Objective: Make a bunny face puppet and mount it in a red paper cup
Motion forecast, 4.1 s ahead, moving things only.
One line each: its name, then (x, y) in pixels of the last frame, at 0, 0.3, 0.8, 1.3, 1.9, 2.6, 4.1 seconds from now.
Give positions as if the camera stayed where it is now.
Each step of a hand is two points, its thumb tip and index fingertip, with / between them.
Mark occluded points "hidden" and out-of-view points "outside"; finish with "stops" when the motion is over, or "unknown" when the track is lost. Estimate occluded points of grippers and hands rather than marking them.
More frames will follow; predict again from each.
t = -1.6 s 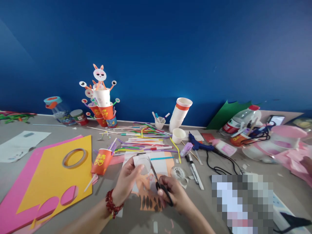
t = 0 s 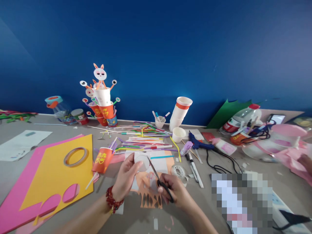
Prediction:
left hand: (143, 161)/(144, 158) (142, 160)/(142, 159) (145, 164)/(147, 161) (145, 163)/(147, 161) (144, 163)/(144, 164) (143, 162)/(142, 164) (145, 162)/(142, 166)

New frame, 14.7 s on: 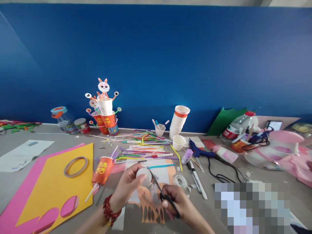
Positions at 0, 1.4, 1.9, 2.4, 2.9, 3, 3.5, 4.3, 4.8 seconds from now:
black-handled scissors: (162, 194) (169, 189) (167, 187) (173, 208) (170, 205) stops
white paper circle: (144, 177) (140, 168) (128, 159) (134, 173) (132, 183) (130, 191) (137, 195) stops
left hand: (147, 174)/(146, 177) (143, 165)/(142, 167) (130, 158)/(129, 156) (136, 172)/(136, 172) (132, 187)/(134, 176) (130, 192)/(133, 181) (134, 191)/(139, 179) (124, 173)/(126, 177) (127, 173)/(127, 179)
right hand: (162, 203)/(170, 203) (166, 190)/(169, 193) (160, 191)/(166, 192) (176, 208)/(178, 208) (175, 208)/(175, 206) stops

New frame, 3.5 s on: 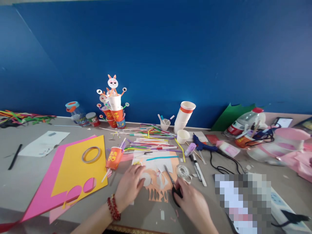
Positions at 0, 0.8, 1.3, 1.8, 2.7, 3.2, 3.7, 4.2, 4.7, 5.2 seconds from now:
black-handled scissors: (174, 185) (175, 184) (176, 184) (175, 185) (181, 187) stops
white paper circle: (145, 179) (145, 179) (145, 179) (145, 179) (146, 176) (165, 158) hidden hidden hidden hidden
paper bunny face: hidden (137, 164) (139, 163) (140, 166) (138, 165) (138, 165) (138, 165) (140, 164) (145, 168) (146, 169)
left hand: (142, 176)/(146, 167) (133, 161)/(135, 165) (136, 161)/(136, 166) (137, 165)/(136, 172) (135, 166)/(134, 171) (134, 166)/(134, 168) (134, 166)/(134, 169) (135, 166)/(134, 171) (141, 169)/(141, 176) (142, 169)/(141, 173)
right hand: (179, 192)/(178, 190) (178, 192)/(177, 190) (178, 192)/(177, 190) (179, 193)/(177, 191) (148, 184)/(147, 174) (166, 157)/(164, 157) (171, 155)/(167, 156) (162, 163)/(160, 163) (149, 171)/(151, 176) (152, 168)/(153, 173)

